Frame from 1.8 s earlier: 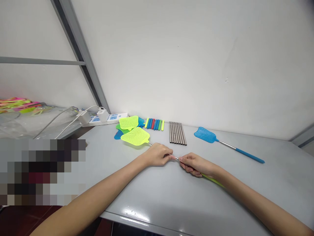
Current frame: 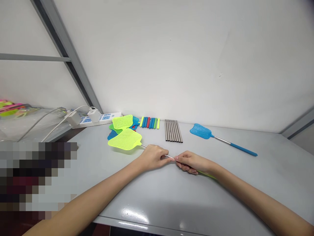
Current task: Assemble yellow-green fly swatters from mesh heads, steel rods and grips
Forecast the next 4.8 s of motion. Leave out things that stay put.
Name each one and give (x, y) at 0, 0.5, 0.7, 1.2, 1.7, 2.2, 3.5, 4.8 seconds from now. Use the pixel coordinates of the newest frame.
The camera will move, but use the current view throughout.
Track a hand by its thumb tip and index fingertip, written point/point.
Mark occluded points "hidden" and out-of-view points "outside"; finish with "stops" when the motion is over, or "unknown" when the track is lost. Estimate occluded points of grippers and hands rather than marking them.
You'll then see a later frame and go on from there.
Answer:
yellow-green fly swatter with telescopic steel rod: (166, 155) (166, 156) (165, 156) (165, 151) (165, 152) (165, 154) (163, 150) (161, 155)
left hand: (173, 159)/(161, 160) (174, 160)/(161, 161) (174, 160)/(161, 161) (173, 157)/(160, 157) (172, 157)/(159, 156) (175, 160)/(161, 159) (168, 155)/(155, 152) (173, 161)/(169, 165)

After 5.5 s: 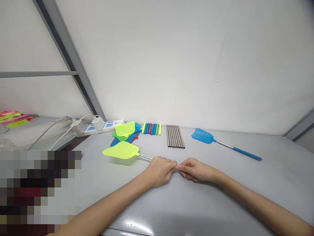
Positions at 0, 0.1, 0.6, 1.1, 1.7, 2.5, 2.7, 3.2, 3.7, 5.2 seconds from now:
yellow-green fly swatter with telescopic steel rod: (163, 163) (163, 163) (164, 157) (165, 156) (166, 155) (165, 154) (164, 153) (166, 152) (166, 153) (164, 157)
left hand: (174, 168)/(171, 171) (173, 168)/(170, 171) (177, 164)/(169, 164) (173, 161)/(164, 157) (170, 159)/(159, 155) (166, 156)/(156, 152) (165, 154)/(155, 152) (165, 153)/(156, 151) (165, 154)/(157, 152) (174, 161)/(166, 163)
right hand: (178, 169)/(187, 177) (178, 169)/(187, 178) (178, 161)/(186, 171) (177, 163)/(183, 168) (177, 162)/(183, 169) (178, 161)/(184, 169) (179, 159)/(185, 169) (181, 158)/(187, 167) (182, 158)/(188, 167) (182, 161)/(190, 170)

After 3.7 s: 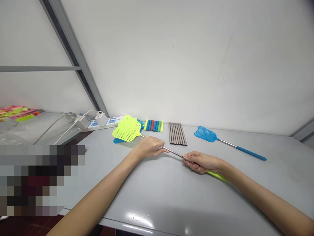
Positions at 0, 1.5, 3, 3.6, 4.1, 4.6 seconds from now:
yellow-green fly swatter with telescopic steel rod: (168, 149) (166, 154) (162, 156) (161, 153) stops
left hand: (167, 151)/(159, 148) (176, 158)/(168, 160) (176, 163)/(172, 166) (174, 158)/(167, 162) (170, 155)/(164, 159) (171, 156)/(165, 161)
right hand: (183, 155)/(190, 165) (184, 158)/(192, 167) (181, 163)/(190, 171) (182, 160)/(190, 169) (183, 159)/(190, 169) (185, 161)/(192, 170)

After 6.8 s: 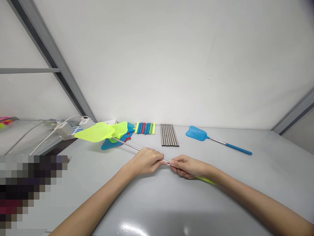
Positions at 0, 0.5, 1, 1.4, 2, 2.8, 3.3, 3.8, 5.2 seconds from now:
yellow-green fly swatter with telescopic steel rod: (142, 152) (141, 152) (142, 160) (141, 161) (142, 161) (142, 162) (142, 162) (142, 163) (143, 148)
left hand: (166, 162)/(156, 165) (166, 162)/(157, 165) (170, 166)/(161, 171) (172, 168)/(162, 172) (172, 168)/(162, 172) (172, 169)/(165, 172) (172, 169)/(165, 173) (172, 169)/(164, 173) (167, 160)/(158, 160)
right hand: (171, 162)/(178, 171) (172, 162)/(180, 170) (174, 166)/(183, 175) (174, 167)/(183, 175) (174, 167)/(183, 175) (174, 168)/(182, 176) (174, 168)/(182, 176) (174, 168)/(183, 176) (172, 161)/(180, 169)

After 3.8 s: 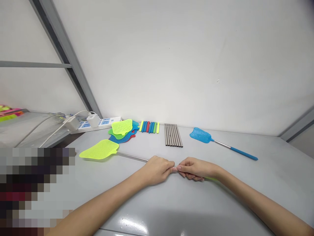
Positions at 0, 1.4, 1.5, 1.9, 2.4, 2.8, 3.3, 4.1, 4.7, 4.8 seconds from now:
yellow-green fly swatter with telescopic steel rod: (146, 161) (147, 146) (147, 145) (146, 145) (143, 153) (143, 162) (138, 163) stops
left hand: (176, 169)/(168, 173) (171, 160)/(162, 160) (171, 160)/(162, 159) (168, 158)/(160, 158) (173, 166)/(163, 168) (177, 172)/(169, 175) (175, 171)/(167, 175) (175, 169)/(165, 174) (176, 171)/(168, 173) (177, 173)/(170, 174)
right hand: (178, 169)/(186, 177) (177, 161)/(184, 169) (177, 161)/(184, 170) (177, 161)/(185, 169) (178, 166)/(183, 177) (180, 171)/(185, 181) (181, 172)/(187, 180) (182, 171)/(191, 178) (182, 171)/(185, 180) (182, 173)/(183, 180)

